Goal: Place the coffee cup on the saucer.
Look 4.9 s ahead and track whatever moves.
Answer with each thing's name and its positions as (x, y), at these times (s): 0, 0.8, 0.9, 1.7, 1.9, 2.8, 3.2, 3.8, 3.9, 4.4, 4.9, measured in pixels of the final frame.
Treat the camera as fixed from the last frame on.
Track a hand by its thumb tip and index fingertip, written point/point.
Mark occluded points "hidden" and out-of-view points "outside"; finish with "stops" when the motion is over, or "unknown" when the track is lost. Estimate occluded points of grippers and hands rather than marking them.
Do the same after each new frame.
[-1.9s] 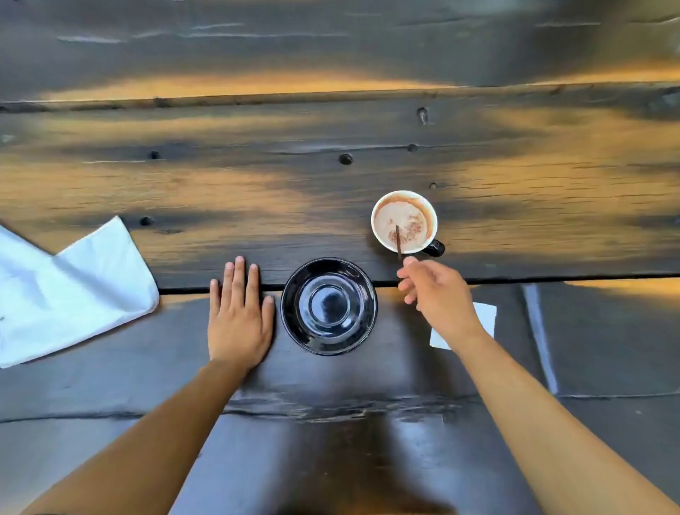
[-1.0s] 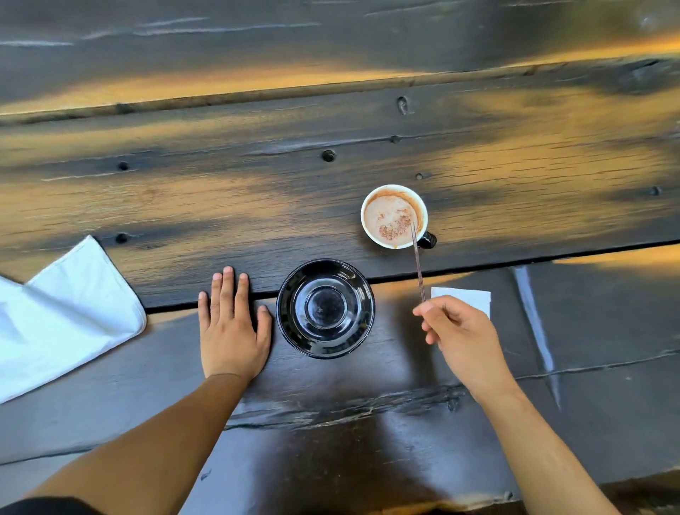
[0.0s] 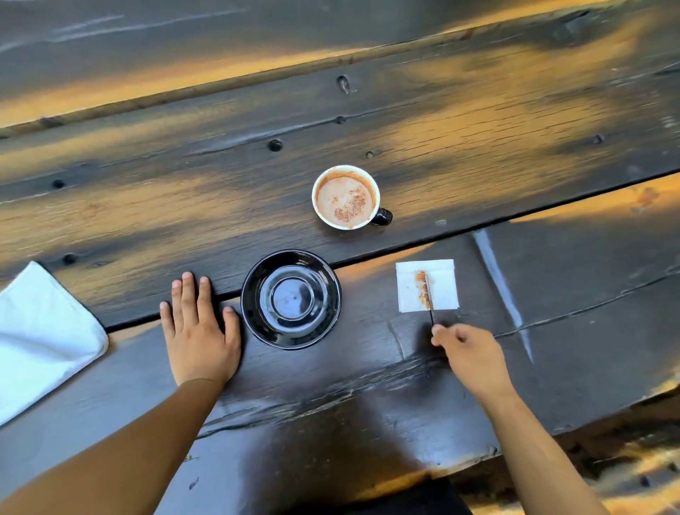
black coffee cup with white interior: (346, 199) (346, 197) (345, 197) (327, 227) (312, 263) (287, 296) stops
left hand: (222, 308)/(198, 281) (224, 308)/(197, 281) (224, 309)/(197, 281) (224, 308)/(199, 280) (224, 309)/(199, 281) (224, 309)/(199, 280) (224, 309)/(200, 280) (225, 309)/(199, 281) (225, 310)/(200, 280) (225, 325)/(203, 297) outside/(249, 507)
right hand: (433, 321)/(433, 345) (382, 206)/(379, 229) (380, 208)/(382, 232) (369, 237)/(377, 260) (354, 265)/(370, 287) (330, 288)/(345, 306) (327, 283)/(331, 303) (327, 282)/(327, 297) (330, 278)/(323, 286) (365, 336)/(350, 330) (380, 464)/(375, 463)

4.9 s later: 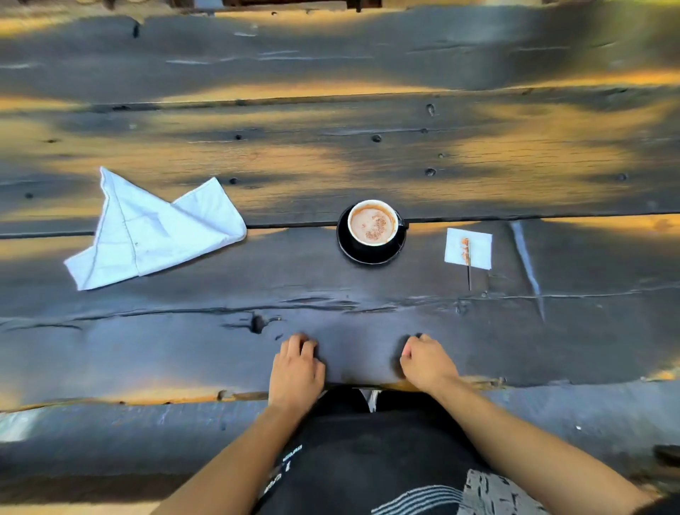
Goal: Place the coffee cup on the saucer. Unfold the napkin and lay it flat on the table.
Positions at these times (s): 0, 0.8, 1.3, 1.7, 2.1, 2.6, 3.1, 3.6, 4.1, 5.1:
white cloth napkin: (153, 234) (153, 234) (153, 234) (153, 234) (153, 234) (163, 226) (177, 234) (152, 222) (104, 163) (130, 204)
left hand: (314, 365)/(313, 362) (229, 480)/(233, 493) (128, 458)/(130, 467) (101, 422)/(102, 431) (80, 369)/(84, 376) (97, 242)/(105, 245) (127, 197)/(123, 204) (79, 181)/(84, 186) outside (34, 269)/(25, 278)
right hand: (413, 356)/(408, 360) (386, 427)/(394, 438) (287, 404)/(288, 419) (242, 363)/(242, 374) (189, 324)/(188, 334) (125, 256)/(144, 251) (147, 252)/(157, 247) (187, 246)/(192, 245) (186, 80)/(188, 80) (210, 254)/(204, 251)

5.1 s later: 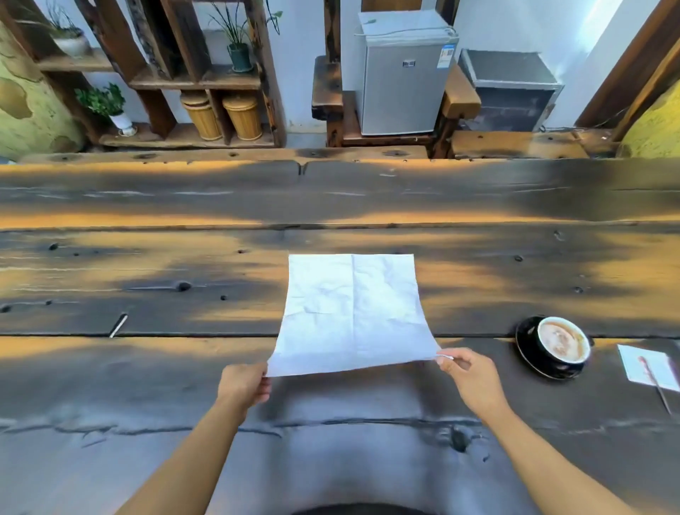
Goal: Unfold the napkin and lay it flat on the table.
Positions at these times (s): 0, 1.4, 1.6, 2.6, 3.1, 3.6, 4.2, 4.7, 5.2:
white cloth napkin: (353, 313) (357, 374) stops
left hand: (267, 372)/(266, 382) (304, 346)/(302, 327) (302, 319)/(296, 303) (303, 317)/(294, 296) (304, 316)/(294, 295) (302, 340)/(296, 321) (301, 356)/(294, 330) (302, 355)/(295, 330) (301, 364)/(293, 338)
right hand: (440, 366)/(437, 362) (357, 345)/(359, 329) (320, 318)/(322, 300) (340, 305)/(350, 289) (396, 310)/(411, 292) (322, 338)/(329, 317) (384, 347)/(400, 326) (347, 361)/(352, 337) (380, 370)/(394, 345)

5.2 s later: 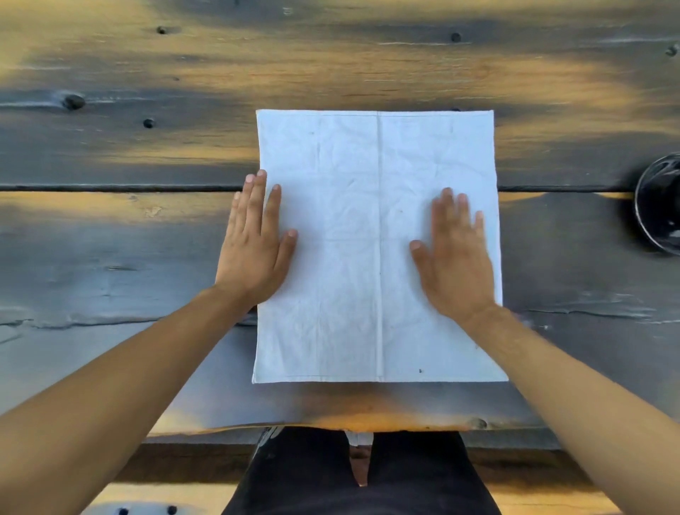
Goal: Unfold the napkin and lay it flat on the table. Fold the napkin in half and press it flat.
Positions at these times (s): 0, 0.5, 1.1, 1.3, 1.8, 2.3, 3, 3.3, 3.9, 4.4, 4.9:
white cloth napkin: (379, 242) (379, 242) (379, 242) (379, 242) (379, 242) (379, 242) (372, 243) (372, 242) (370, 235) (364, 195) (362, 191)
left hand: (288, 236)/(272, 195) (289, 312)/(276, 269) (292, 312)/(278, 268) (292, 312)/(278, 268) (292, 313)/(278, 269) (285, 302)/(273, 274) (258, 138)/(255, 116) (255, 117)/(260, 102) (258, 106)/(250, 112) (227, 36)/(231, 49) (203, 98)/(196, 81)
right hand: (413, 245)/(436, 206) (323, 316)/(334, 273) (318, 312)/(327, 271) (322, 316)/(323, 278) (445, 319)/(466, 276) (454, 296)/(455, 275) (496, 133)/(495, 106) (489, 123)/(486, 101) (489, 110)/(485, 117) (507, 44)/(499, 61) (534, 97)/(531, 99)

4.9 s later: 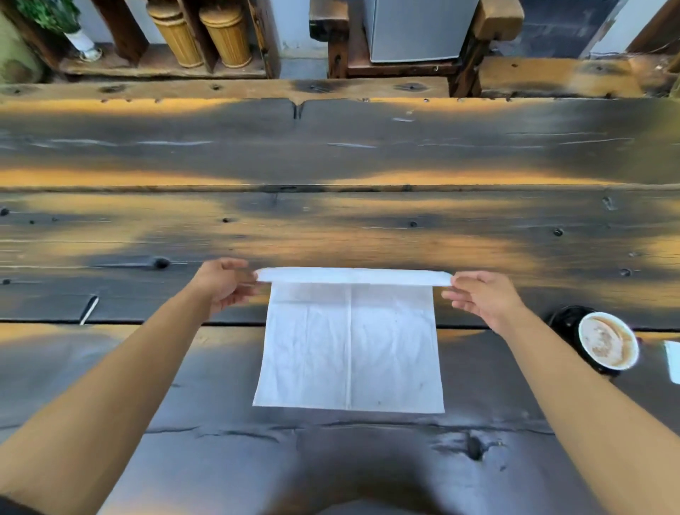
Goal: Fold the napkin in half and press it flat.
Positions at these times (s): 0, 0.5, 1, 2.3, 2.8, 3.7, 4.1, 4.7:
white cloth napkin: (350, 334) (350, 354) (352, 358) stops
left hand: (254, 281)/(250, 269) (251, 372)/(248, 369) (250, 407)/(246, 404) (262, 336)/(261, 321) (278, 324)/(277, 296) (287, 323)/(276, 294) stops
right hand: (452, 282)/(453, 279) (453, 379)/(455, 381) (452, 410)/(450, 412) (362, 335)/(368, 318) (283, 313)/(287, 294) (332, 310)/(346, 288) (309, 320)/(322, 295) (389, 321)/(404, 296)

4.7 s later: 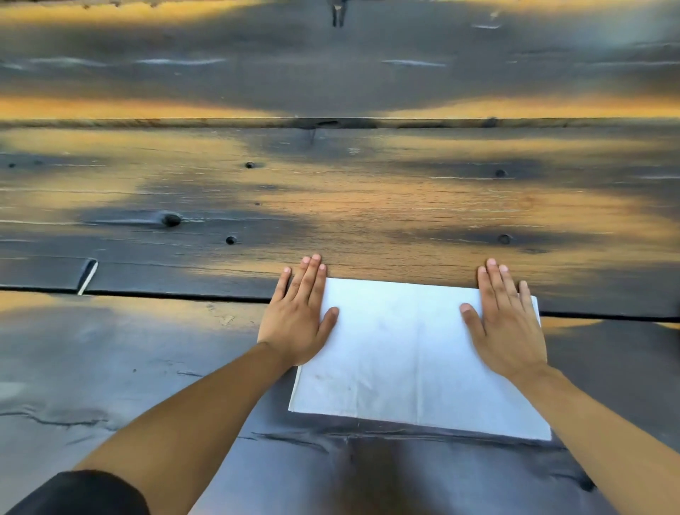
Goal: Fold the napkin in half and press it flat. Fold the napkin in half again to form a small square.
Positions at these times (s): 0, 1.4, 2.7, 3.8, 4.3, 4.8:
white cloth napkin: (420, 357) (420, 357) (414, 350) (412, 382) (374, 391) (359, 426)
left hand: (334, 304)/(318, 264) (328, 359)/(321, 316) (370, 382)/(378, 346) (479, 466)/(476, 464) (414, 498)/(427, 503) (309, 479)/(316, 500)
right hand: (469, 304)/(488, 271) (423, 346)/(445, 312) (531, 398)/(549, 384) (513, 433)/(499, 468) (488, 452)/(470, 436) (423, 403)/(441, 420)

